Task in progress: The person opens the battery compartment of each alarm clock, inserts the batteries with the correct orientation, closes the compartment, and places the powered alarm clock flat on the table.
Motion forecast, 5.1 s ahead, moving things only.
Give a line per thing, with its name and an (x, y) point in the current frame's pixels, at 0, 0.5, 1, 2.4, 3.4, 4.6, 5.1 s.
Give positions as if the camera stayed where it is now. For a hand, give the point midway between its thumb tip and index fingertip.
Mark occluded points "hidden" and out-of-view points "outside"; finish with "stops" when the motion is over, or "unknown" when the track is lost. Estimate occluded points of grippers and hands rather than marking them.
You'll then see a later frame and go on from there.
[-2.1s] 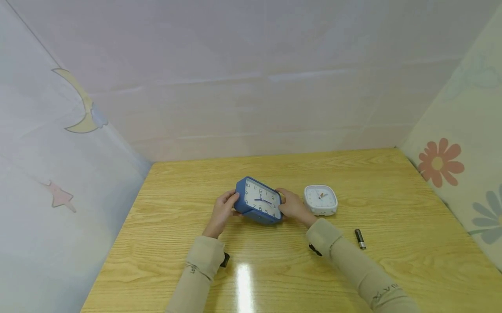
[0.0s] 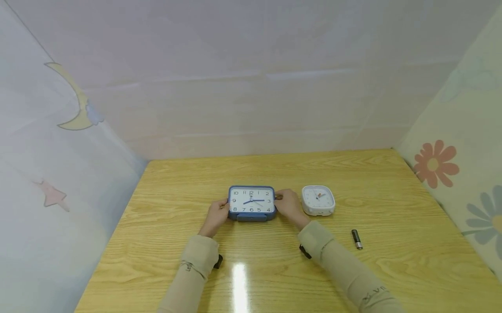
left hand: (234, 201) (234, 205) (230, 201) (263, 211) (299, 213) (307, 194) (310, 197)
right hand: (281, 198) (278, 197) (278, 197) (301, 213) (333, 212) (338, 195) (336, 196)

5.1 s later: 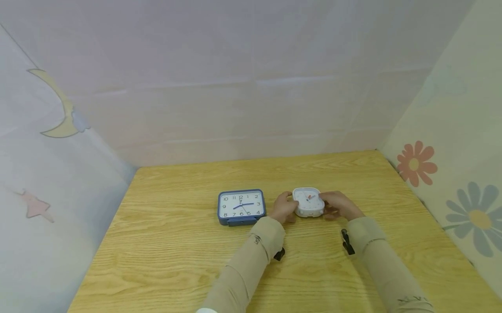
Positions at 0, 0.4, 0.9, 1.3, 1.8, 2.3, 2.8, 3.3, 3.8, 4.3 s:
left hand: (301, 199) (300, 201) (300, 203) (306, 204) (312, 202) (314, 199) (313, 201) (312, 201) (307, 196) (306, 196)
right hand: (325, 197) (324, 196) (324, 192) (323, 189) (322, 186) (320, 189) (317, 191) stops

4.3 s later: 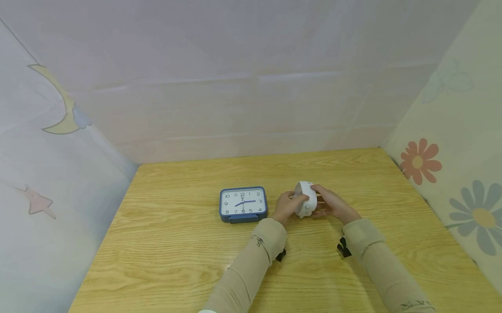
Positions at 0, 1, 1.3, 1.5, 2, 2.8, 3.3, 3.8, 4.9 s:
left hand: (308, 194) (310, 194) (311, 194) (312, 196) (311, 196) (308, 195) (306, 196) (301, 194) (299, 201)

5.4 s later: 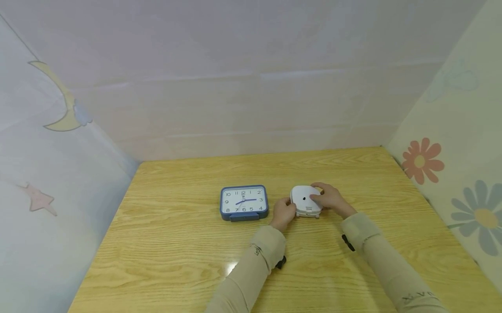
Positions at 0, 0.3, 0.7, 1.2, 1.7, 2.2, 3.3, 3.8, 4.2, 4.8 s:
white battery cover: (307, 207) (307, 207) (307, 207) (306, 207) (305, 207) (305, 207) (304, 206) (308, 206) (318, 203) (332, 204)
right hand: (318, 191) (317, 192) (316, 195) (315, 206) (313, 207) (313, 208) (316, 205) (322, 203) (330, 201) (343, 203)

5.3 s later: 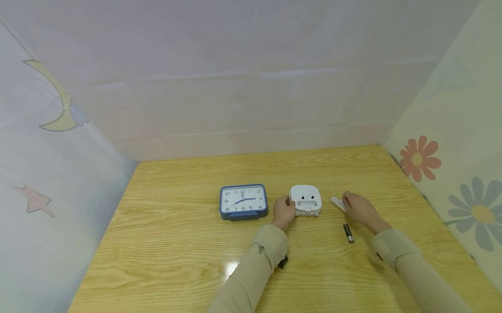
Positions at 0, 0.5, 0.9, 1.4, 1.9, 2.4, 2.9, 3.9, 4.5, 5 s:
black AA battery: (348, 233) (348, 233) (348, 233) (348, 233) (348, 233) (349, 234) (346, 229) (334, 209) (328, 207) (320, 203)
right hand: (349, 203) (352, 203) (352, 204) (351, 211) (349, 226) (349, 230) (346, 227) (335, 211) (331, 209) (323, 205)

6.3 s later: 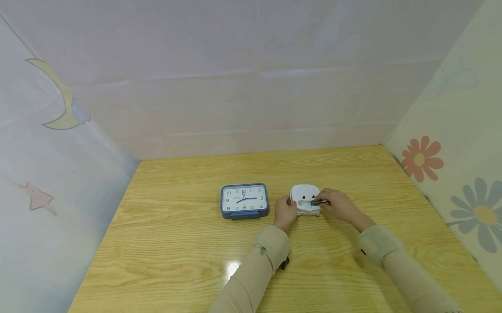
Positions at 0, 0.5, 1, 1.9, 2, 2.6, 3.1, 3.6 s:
black AA battery: (318, 202) (310, 203) stops

